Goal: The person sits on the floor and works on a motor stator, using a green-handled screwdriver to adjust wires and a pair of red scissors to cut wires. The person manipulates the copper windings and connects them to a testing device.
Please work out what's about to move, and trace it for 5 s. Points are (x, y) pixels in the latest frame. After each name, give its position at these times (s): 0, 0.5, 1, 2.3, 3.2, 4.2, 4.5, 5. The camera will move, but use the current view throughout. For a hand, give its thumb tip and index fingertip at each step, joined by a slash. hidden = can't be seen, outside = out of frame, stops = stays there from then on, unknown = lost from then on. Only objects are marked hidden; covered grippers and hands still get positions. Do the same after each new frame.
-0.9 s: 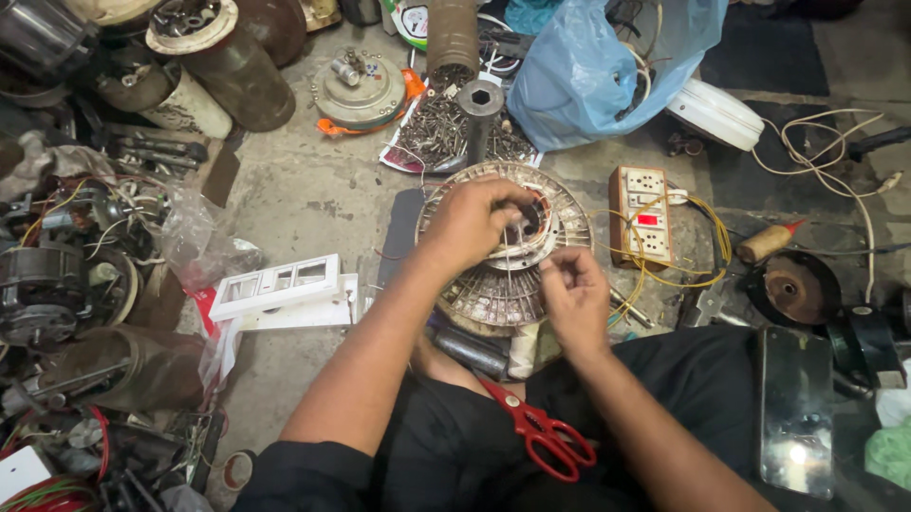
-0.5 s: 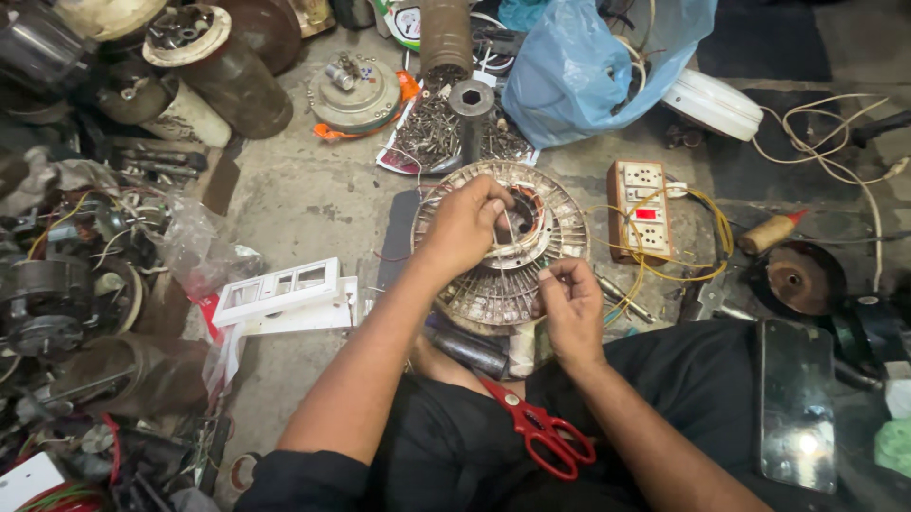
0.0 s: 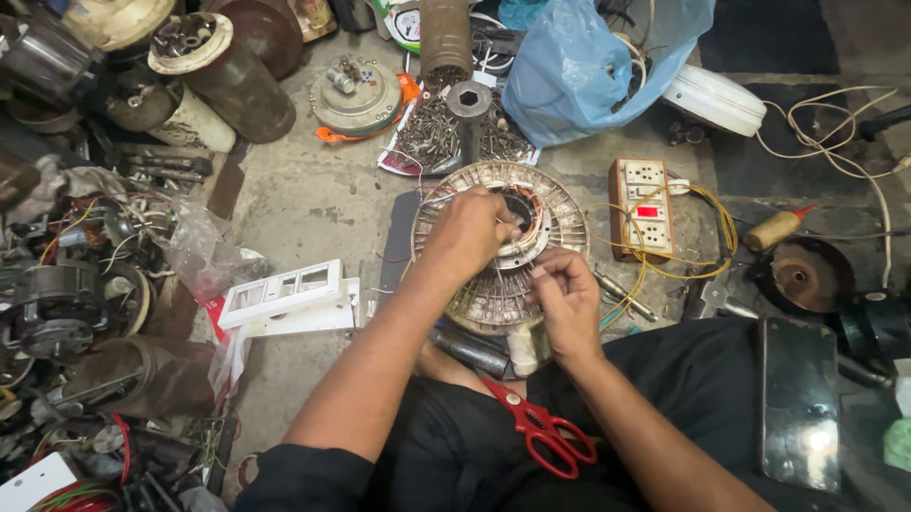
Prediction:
red-handled scissors: (534, 421) (534, 421) (534, 421) (534, 421) (534, 421) (534, 421) (534, 425) (566, 437)
motor stator with copper windings: (512, 220) (516, 214) (517, 214) (478, 224) (480, 222) (474, 225) (493, 234) (483, 224)
piece of white binding string: (518, 266) (515, 252) (512, 254) (496, 242) (509, 244) (500, 241) (490, 253) (491, 241)
left hand: (517, 234)/(506, 223) (521, 206)/(500, 209) (517, 197)/(495, 202) (485, 249)/(477, 246) (482, 280)/(486, 282) (479, 270)/(465, 237) (475, 248)/(474, 241) (472, 241)/(462, 245)
right hand: (539, 270)/(540, 268) (549, 259)/(552, 258) (549, 261)/(553, 261) (503, 250)/(504, 240) (528, 204)/(529, 214) (505, 232)/(511, 230) (540, 450)/(542, 418) (573, 464)/(570, 446)

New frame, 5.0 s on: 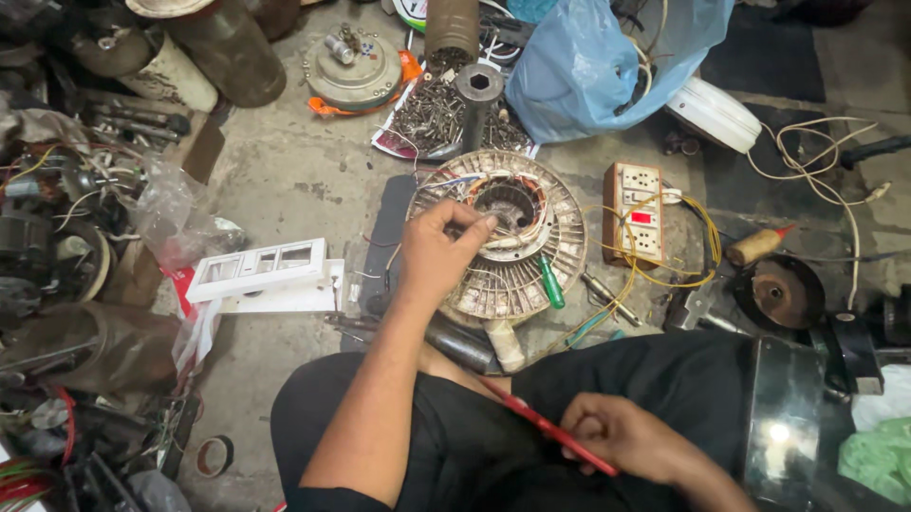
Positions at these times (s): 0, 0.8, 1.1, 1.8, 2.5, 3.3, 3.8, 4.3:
red-handled scissors: (548, 427) (513, 311) (510, 315) (532, 411) (554, 410) stops
motor stator with copper windings: (507, 210) (507, 210) (507, 210) (501, 197) (498, 194) (504, 192) (471, 233) (462, 224)
piece of white binding string: (498, 228) (493, 223) (454, 213) (472, 355) stops
left hand: (489, 223)/(477, 227) (486, 216)/(475, 228) (464, 204)/(455, 215) (513, 245)/(515, 220) (507, 234)/(511, 210) (513, 214)/(501, 192) (437, 210)/(447, 209) (434, 204)/(443, 205)
right hand: (564, 451)/(558, 435) (540, 317)/(478, 329) (518, 325)/(478, 333) (570, 463)/(558, 419) (824, 358)/(885, 354) unknown

